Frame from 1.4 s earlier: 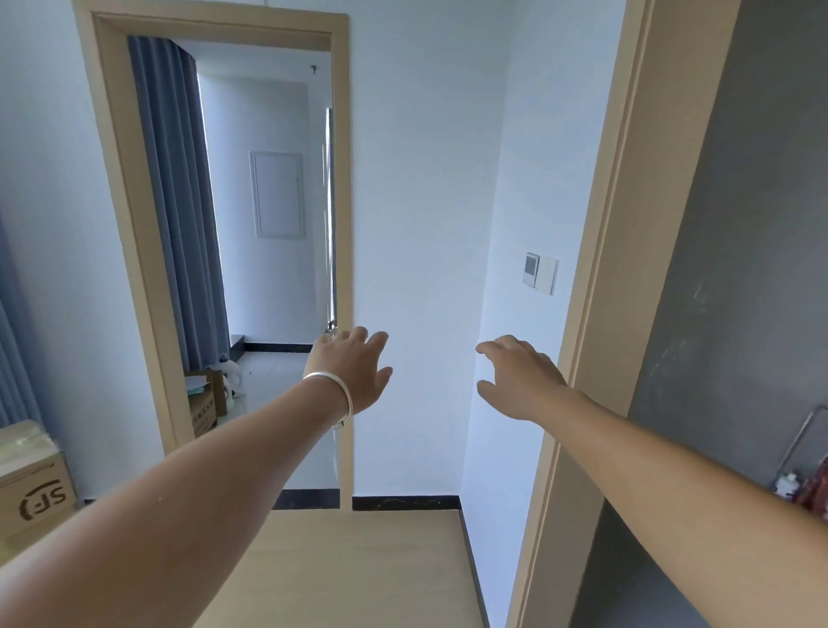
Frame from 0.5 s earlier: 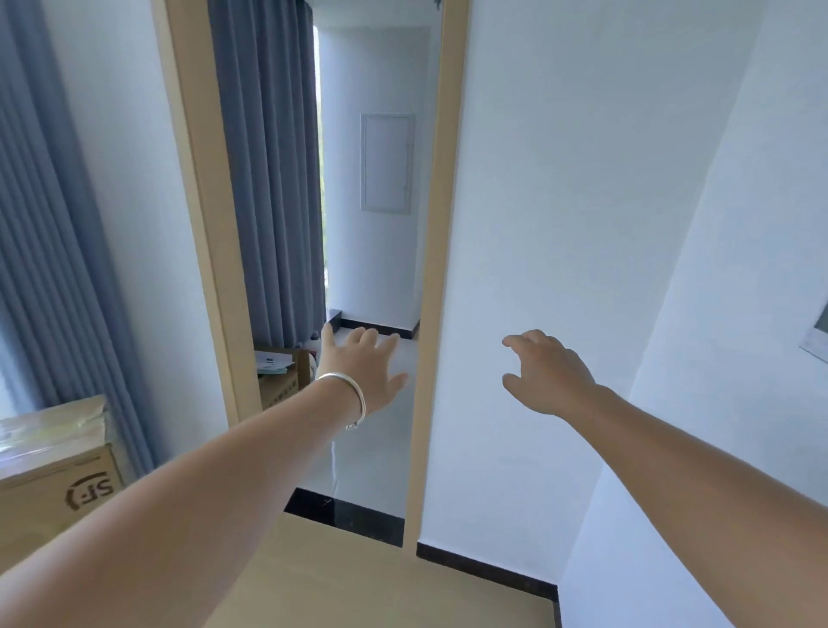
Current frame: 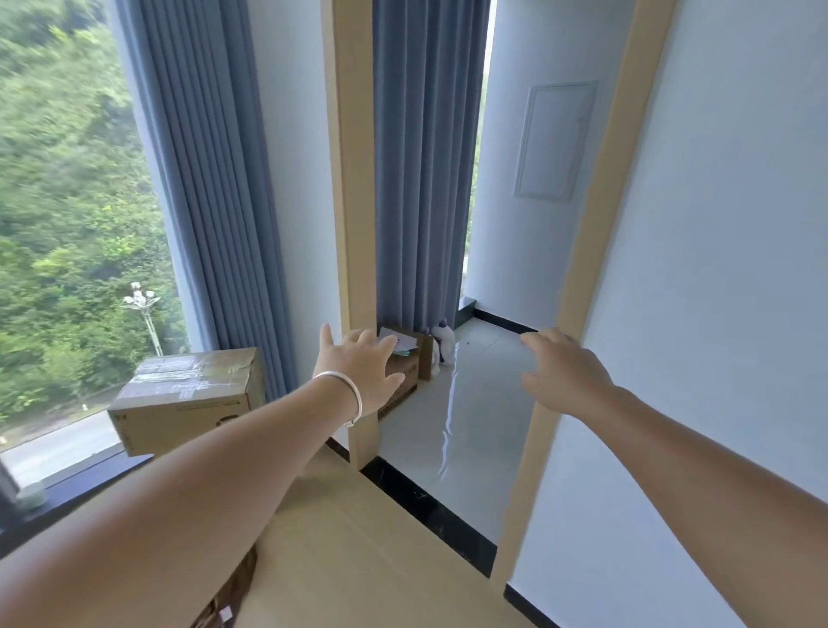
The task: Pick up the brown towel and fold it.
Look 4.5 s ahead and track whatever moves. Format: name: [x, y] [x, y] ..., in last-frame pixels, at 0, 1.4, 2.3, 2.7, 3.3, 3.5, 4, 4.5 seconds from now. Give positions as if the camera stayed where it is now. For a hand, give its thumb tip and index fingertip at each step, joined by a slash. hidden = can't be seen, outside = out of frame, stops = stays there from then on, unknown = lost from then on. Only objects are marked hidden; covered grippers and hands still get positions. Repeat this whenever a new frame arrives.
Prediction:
left hand: [404, 368]/[395, 335] [121, 458]/[102, 463] outside outside outside outside outside outside
right hand: [531, 369]/[524, 333] [180, 415]/[163, 410] [196, 589]/[185, 598] outside outside outside outside outside

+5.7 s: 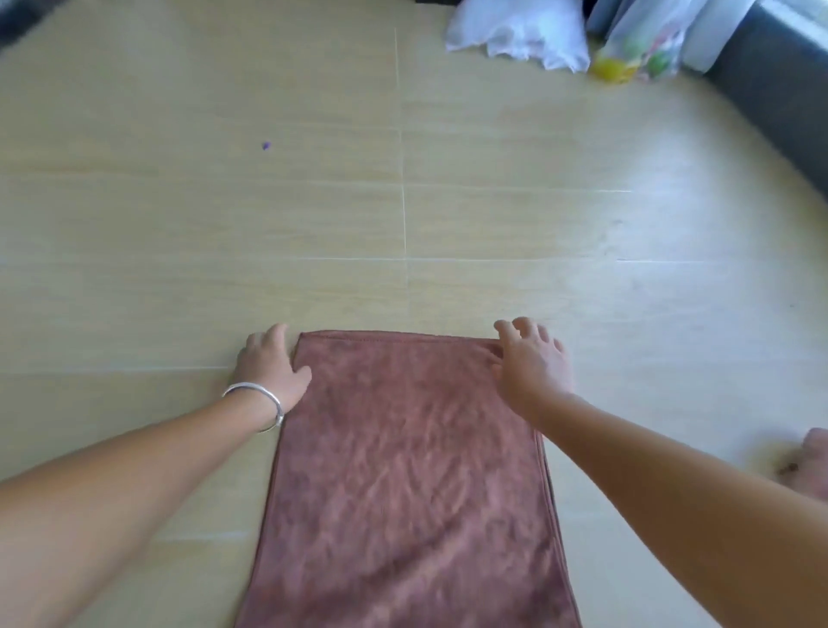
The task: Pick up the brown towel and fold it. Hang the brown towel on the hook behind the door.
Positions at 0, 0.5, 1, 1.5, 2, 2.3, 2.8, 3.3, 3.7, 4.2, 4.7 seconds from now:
brown towel: [408, 479] [410, 390] [404, 382] [403, 374] [404, 558] hidden hidden hidden hidden hidden hidden
left hand: [303, 369]/[284, 331] [358, 445]/[360, 388] [321, 513]/[329, 456] [286, 462]/[322, 419] outside/[96, 276] unknown
right hand: [493, 359]/[497, 329] [442, 425]/[442, 377] [456, 536]/[452, 464] [488, 482]/[481, 441] [718, 405]/[640, 358] unknown

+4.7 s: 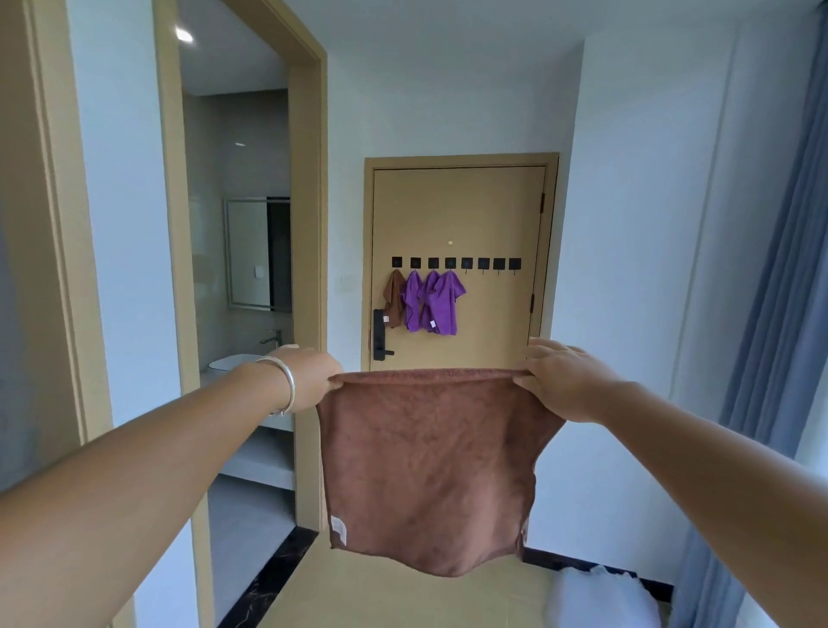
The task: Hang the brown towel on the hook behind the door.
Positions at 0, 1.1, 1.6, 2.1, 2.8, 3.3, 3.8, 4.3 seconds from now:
brown towel: [430, 466] [392, 364] [412, 345] [428, 327] [447, 317] [456, 317] [462, 301] [460, 294]
left hand: [340, 373]/[319, 391] [348, 319]/[341, 328] [373, 305]/[366, 310] [396, 293]/[390, 299] [424, 288]/[419, 292] [433, 293]/[431, 297] [439, 279]/[446, 275] [442, 273]/[452, 271]
right hand: [513, 371]/[513, 374] [440, 319]/[443, 322] [451, 305]/[453, 307] [465, 298]/[463, 297] [478, 291]/[478, 291] [479, 291]/[479, 292] [484, 277]/[479, 279] [479, 272]/[470, 270]

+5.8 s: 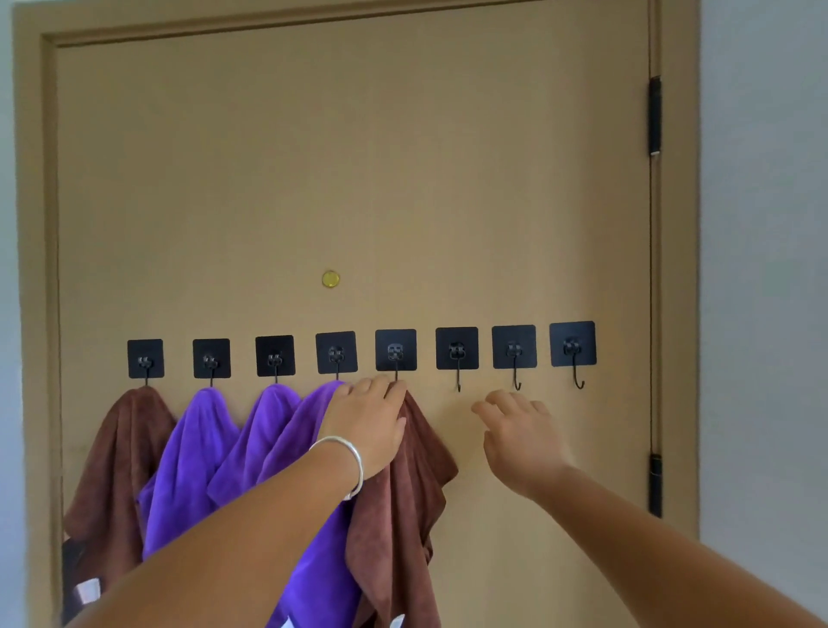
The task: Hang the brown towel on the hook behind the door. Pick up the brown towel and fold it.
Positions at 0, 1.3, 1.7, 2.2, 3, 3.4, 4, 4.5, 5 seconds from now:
left hand: [404, 411]/[402, 377] outside unknown

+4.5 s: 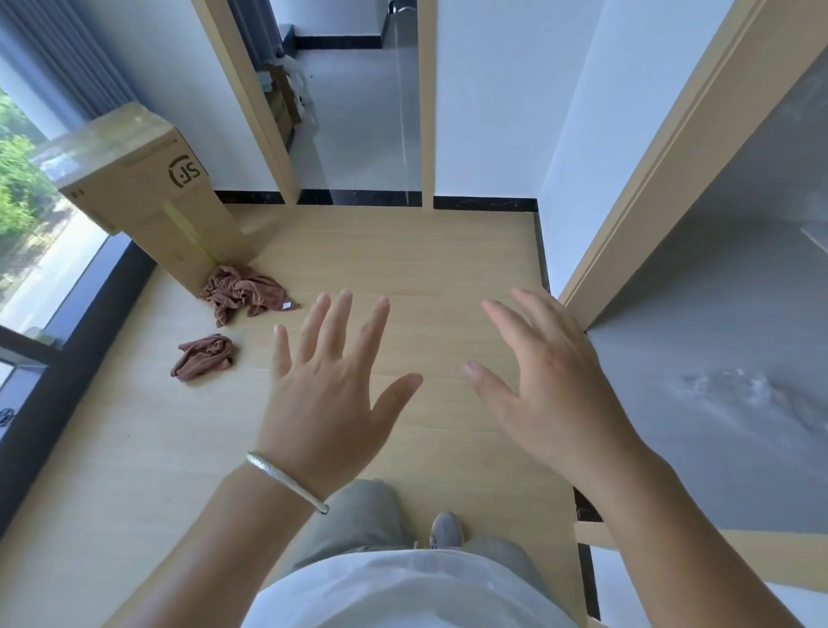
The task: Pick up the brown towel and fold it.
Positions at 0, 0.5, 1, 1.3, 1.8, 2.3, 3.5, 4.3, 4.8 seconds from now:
left hand: [420, 369]/[382, 288] [402, 191]/[381, 156] [419, 93]/[403, 70] [456, 50]/[432, 30] outside outside [195, 182]/[166, 181] [256, 313]/[246, 309] [253, 311]/[253, 310]
right hand: [469, 360]/[486, 296] [440, 194]/[456, 161] [444, 100]/[458, 78] [482, 56]/[489, 36] [462, 1]/outside outside [201, 153]/[178, 156] [270, 295]/[259, 294] [286, 304]/[275, 305]

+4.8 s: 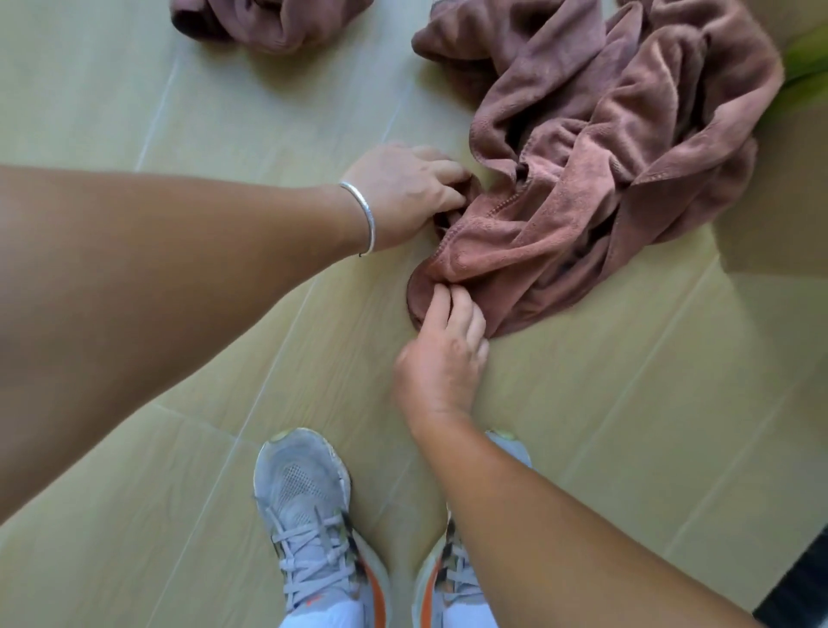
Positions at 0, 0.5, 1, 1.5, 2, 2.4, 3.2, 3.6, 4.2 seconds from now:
brown towel: [524, 97] [457, 81] outside [214, 276] stops
left hand: [442, 197]/[460, 193] [221, 194]/[223, 182] unknown
right hand: [417, 337]/[440, 289] [515, 356]/[495, 336] unknown

